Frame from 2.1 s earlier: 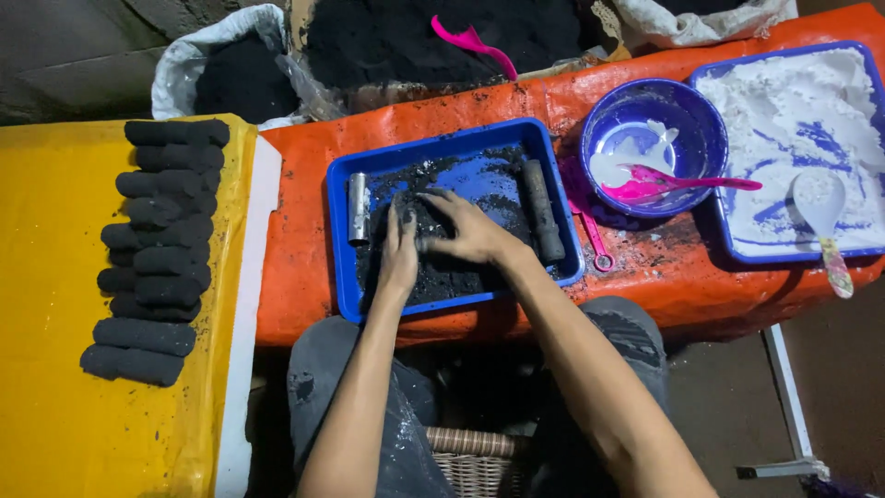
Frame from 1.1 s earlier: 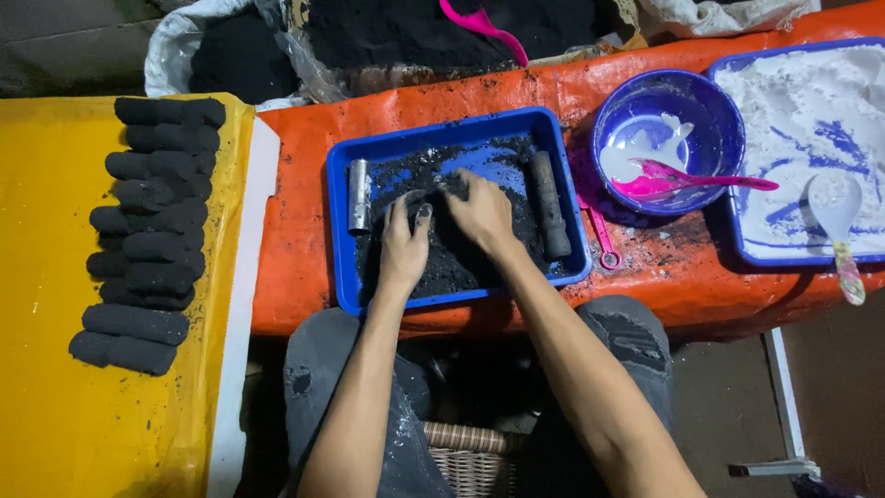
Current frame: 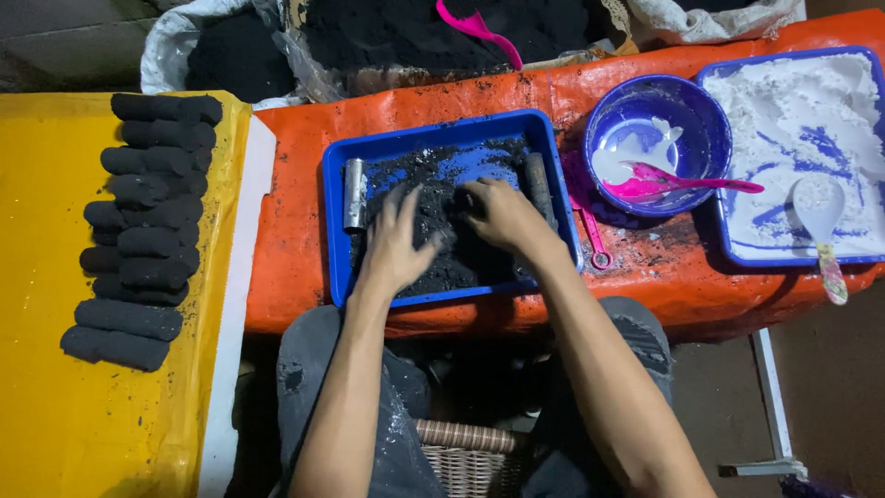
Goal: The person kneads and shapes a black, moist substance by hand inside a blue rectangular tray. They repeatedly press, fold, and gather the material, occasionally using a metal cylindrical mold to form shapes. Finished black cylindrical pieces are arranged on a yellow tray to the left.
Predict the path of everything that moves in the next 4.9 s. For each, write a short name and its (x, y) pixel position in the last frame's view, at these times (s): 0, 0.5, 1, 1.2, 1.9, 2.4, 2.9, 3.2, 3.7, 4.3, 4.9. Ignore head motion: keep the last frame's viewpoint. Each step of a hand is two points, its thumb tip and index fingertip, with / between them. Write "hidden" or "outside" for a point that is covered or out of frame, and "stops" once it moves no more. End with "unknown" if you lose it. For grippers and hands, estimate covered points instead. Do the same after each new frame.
left hand: (442, 237)/(421, 184) (447, 241)/(451, 203) (444, 251)/(449, 208) (438, 257)/(435, 198) (423, 268)/(413, 223) (402, 248)/(400, 220) (418, 241)/(418, 206) (426, 243)/(421, 210) (423, 239)/(415, 210) (430, 227)/(419, 198) (421, 226)/(419, 214)
right hand: (470, 217)/(461, 191) (497, 225)/(500, 210) (478, 257)/(466, 217) (489, 257)/(482, 213) (453, 226)/(461, 234) (482, 207)/(477, 198) (483, 213)/(481, 175) (453, 248)/(452, 191) (463, 237)/(455, 215) (452, 220)/(465, 182) (466, 200)/(476, 213)

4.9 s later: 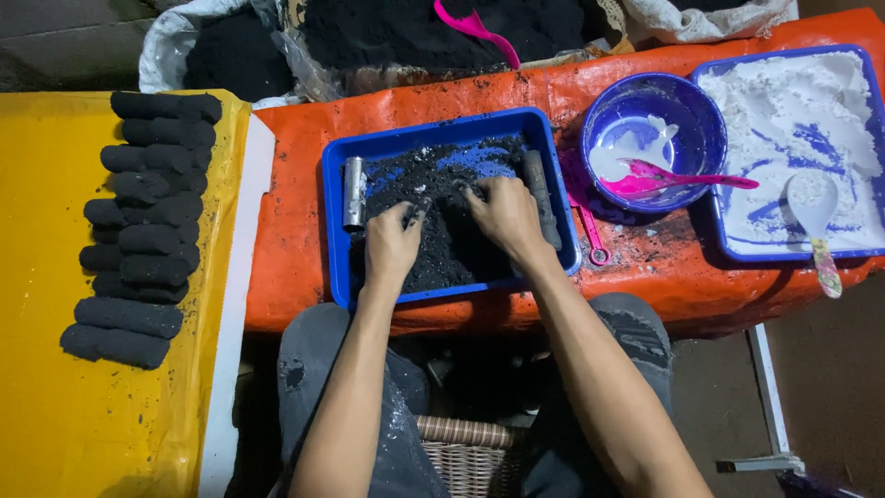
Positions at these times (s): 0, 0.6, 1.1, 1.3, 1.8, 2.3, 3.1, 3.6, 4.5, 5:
left hand: (421, 221)/(420, 209) (414, 220)/(417, 197) (431, 223)/(426, 216) (432, 224)/(428, 217) (424, 211)/(415, 212) (408, 273)/(380, 258) (405, 260)/(379, 228) (438, 274)/(409, 250) (423, 228)/(423, 208) (426, 233)/(431, 204)
right hand: (466, 195)/(476, 208) (470, 206)/(472, 196) (466, 214)/(468, 198) (466, 213)/(468, 200) (467, 249)/(484, 187) (496, 273)/(507, 237) (502, 244)/(509, 232) (443, 256)/(458, 254) (469, 206)/(473, 182) (446, 227)/(444, 191)

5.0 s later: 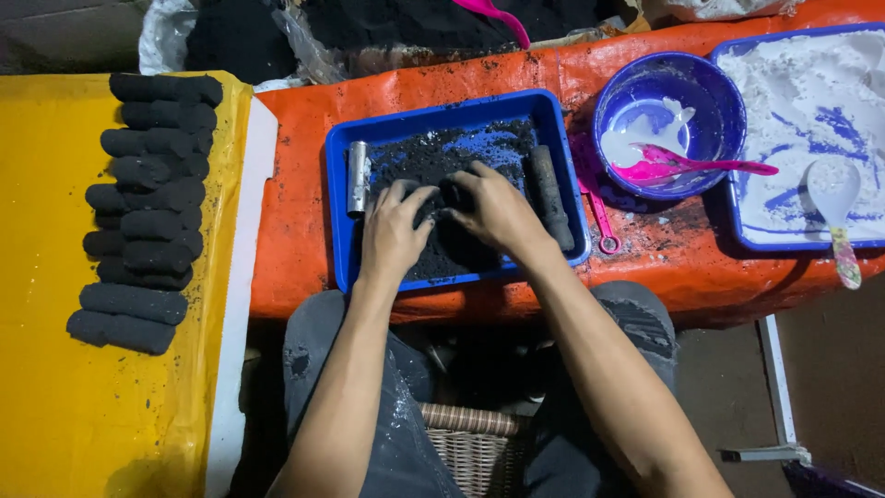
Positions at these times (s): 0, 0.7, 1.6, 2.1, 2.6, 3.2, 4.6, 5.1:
left hand: (430, 221)/(435, 191) (419, 209)/(418, 181) (428, 197)/(422, 178) (423, 200)/(417, 188) (423, 215)/(411, 186) (413, 200)/(401, 184) (419, 176)/(399, 173) (408, 196)/(406, 167)
right hand: (450, 214)/(448, 178) (452, 186)/(460, 199) (466, 208)/(464, 170) (441, 254)/(454, 174) (486, 212)/(475, 190) (466, 191)/(465, 184) (455, 171)/(456, 171) (478, 167)/(482, 193)

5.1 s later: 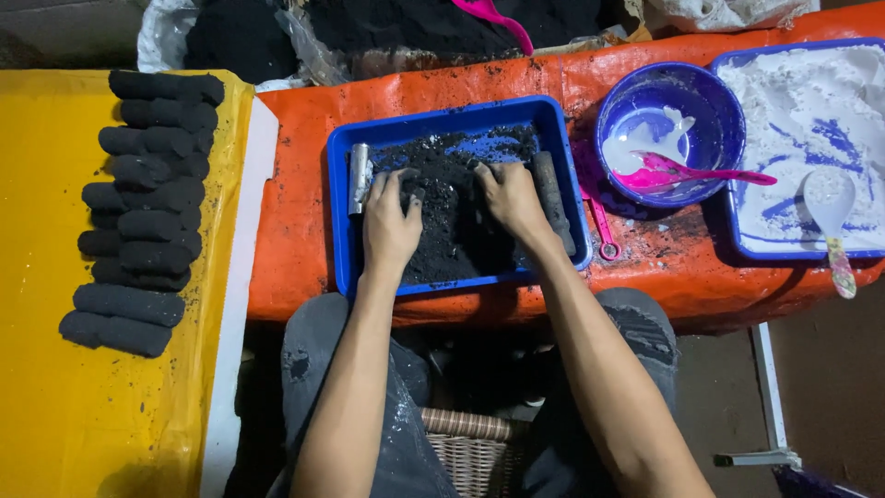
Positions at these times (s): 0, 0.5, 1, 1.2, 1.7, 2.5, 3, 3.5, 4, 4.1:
left hand: (412, 200)/(411, 170) (422, 204)/(420, 188) (422, 199)/(414, 190) (418, 194)/(408, 185) (431, 164)/(428, 142) (435, 199)/(431, 191) (417, 215)/(404, 194) (403, 199)/(398, 185) (404, 212)/(402, 205) (404, 220)/(402, 204)
right hand: (482, 172)/(486, 198) (478, 178)/(481, 184) (475, 185)/(465, 168) (472, 184)/(470, 180) (469, 190)/(473, 185) (477, 188)/(479, 183) (451, 191)/(452, 165) (430, 198)/(433, 191) (478, 195)/(480, 165) (497, 208)/(505, 178)

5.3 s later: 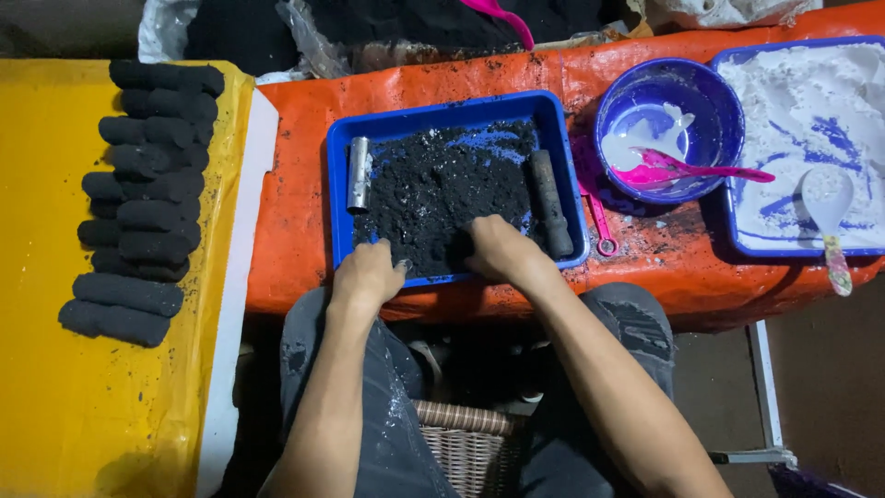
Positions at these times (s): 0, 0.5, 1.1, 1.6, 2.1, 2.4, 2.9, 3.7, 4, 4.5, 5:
left hand: (402, 267)/(387, 256) (379, 259)/(372, 235) (366, 264)/(373, 265) (394, 254)/(389, 252) (426, 205)/(418, 195) (429, 191)/(425, 185) (435, 201)/(433, 188) (429, 202)/(425, 185) (430, 217)/(417, 179) (416, 216)/(403, 198) (423, 200)/(424, 192)
right hand: (462, 263)/(471, 248) (473, 205)/(481, 183) (477, 172)/(485, 164) (468, 186)/(473, 171) (463, 191)/(466, 176) (462, 187)/(463, 171) (475, 176)/(467, 162) (479, 186)/(478, 151) (492, 171)/(487, 152) (468, 179)/(474, 188) (472, 187)/(473, 174)

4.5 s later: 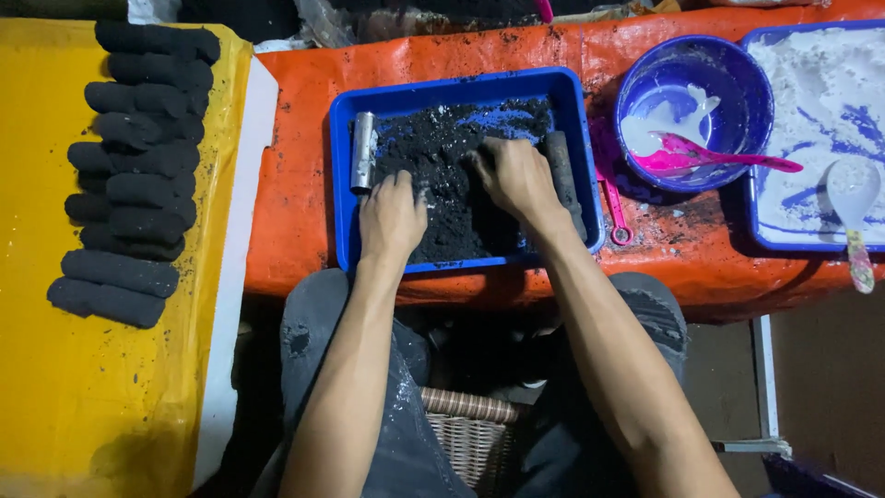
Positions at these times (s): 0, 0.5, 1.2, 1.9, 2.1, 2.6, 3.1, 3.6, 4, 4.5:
black moist charcoal mixture: (449, 185) (451, 182) (453, 182) (453, 184) (453, 185) (454, 186) (453, 183) (462, 186) stops
left hand: (423, 199)/(409, 180) (432, 183)/(433, 174) (421, 196)/(412, 167) (408, 203)/(401, 193) (419, 190)/(411, 189) (398, 161)/(402, 139) (414, 166)/(409, 156) (444, 175)/(436, 166) (455, 183)/(440, 131) (427, 168)/(424, 141)
right hand: (480, 161)/(485, 170) (484, 169)/(485, 155) (489, 175)/(483, 154) (484, 182)/(480, 156) (484, 183)/(479, 156) (508, 236)/(511, 200) (498, 220)/(503, 190) (486, 198)/(491, 168) (493, 225)/(500, 169) (510, 218)/(518, 181)

